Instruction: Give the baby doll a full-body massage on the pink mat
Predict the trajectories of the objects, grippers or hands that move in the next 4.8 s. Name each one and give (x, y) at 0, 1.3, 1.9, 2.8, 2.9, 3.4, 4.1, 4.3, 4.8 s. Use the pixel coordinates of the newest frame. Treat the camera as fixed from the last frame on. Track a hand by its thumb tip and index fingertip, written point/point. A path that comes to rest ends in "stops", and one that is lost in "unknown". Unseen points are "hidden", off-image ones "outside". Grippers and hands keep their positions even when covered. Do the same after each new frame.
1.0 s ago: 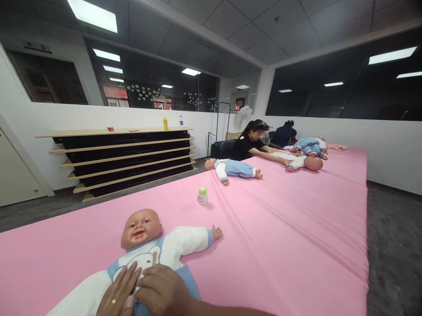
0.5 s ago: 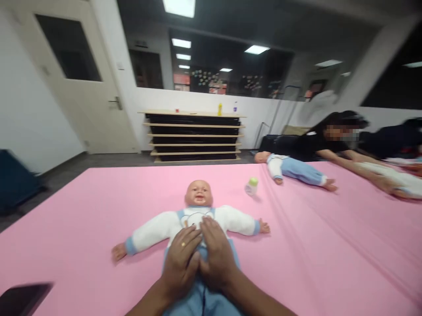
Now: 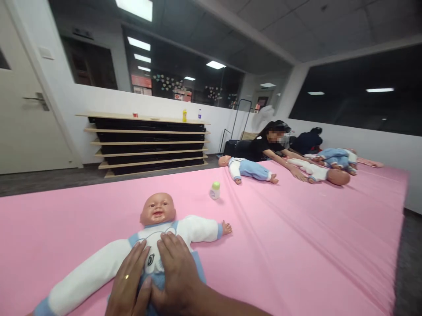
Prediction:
left hand: (149, 275)/(150, 247) (146, 264)/(142, 239) (152, 265)/(154, 239) (151, 282)/(161, 262) (153, 273)/(162, 251) (155, 282)/(164, 254) (154, 275)/(163, 248) (149, 265)/(151, 240) (154, 265)/(160, 240)
right hand: (151, 283)/(158, 241) (155, 270)/(169, 232) (153, 274)/(162, 236) (153, 288)/(151, 264) (152, 283)/(151, 251) (157, 288)/(148, 260) (155, 284)/(148, 252) (157, 270)/(160, 237) (156, 275)/(152, 242)

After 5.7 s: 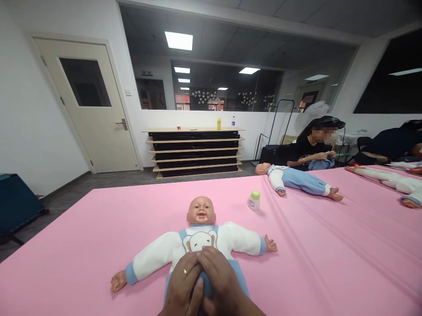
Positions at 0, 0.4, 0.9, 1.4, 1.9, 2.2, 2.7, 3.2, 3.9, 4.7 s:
left hand: (200, 281)/(207, 260) (195, 262)/(195, 239) (196, 262)/(200, 241) (196, 262)/(201, 242) (201, 274)/(205, 254) (193, 263)/(195, 244) (195, 262)/(199, 243) (200, 267)/(204, 247) (197, 266)/(200, 244) (202, 283)/(209, 260)
right hand: (206, 287)/(196, 256) (203, 267)/(205, 238) (204, 267)/(201, 240) (204, 269)/(200, 241) (205, 275)/(197, 252) (205, 267)/(209, 241) (203, 266)/(204, 240) (203, 276)/(197, 247) (204, 272)/(199, 243) (206, 285)/(195, 259)

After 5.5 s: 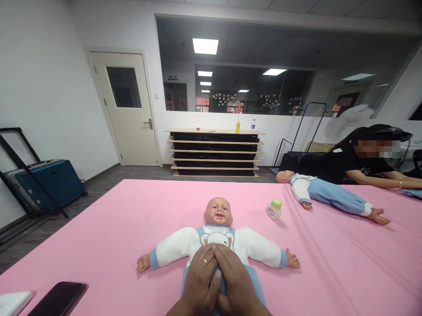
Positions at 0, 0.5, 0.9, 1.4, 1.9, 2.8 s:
baby doll in blue and white outfit: (218, 256) (218, 256) (218, 256) (218, 257) (217, 262) (219, 270)
left hand: (221, 273)/(226, 249) (219, 281)/(225, 259) (212, 267)/(215, 247) (214, 262)/(217, 241) (217, 271)/(223, 250) (216, 262)/(220, 242)
right hand: (220, 281)/(212, 249) (221, 285)/(213, 255) (220, 274)/(219, 246) (218, 268)/(217, 241) (219, 280)/(213, 248) (220, 269)/(217, 242)

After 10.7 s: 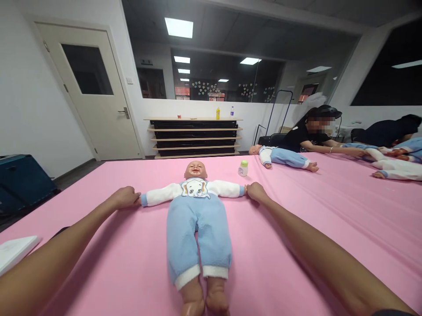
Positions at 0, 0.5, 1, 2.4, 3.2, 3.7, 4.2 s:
left hand: (146, 190)/(136, 195) outside/(204, 286) (139, 299)/(148, 263) (142, 271)/(138, 263) (146, 276)/(141, 274) (163, 240)/(159, 235) (170, 248)/(165, 248)
right hand: (247, 185)/(249, 191) (246, 181)/(246, 189) (246, 174)/(246, 181) (242, 171)/(243, 179) (241, 167)/(243, 175) (230, 163)/(232, 167) (223, 163)/(226, 167)

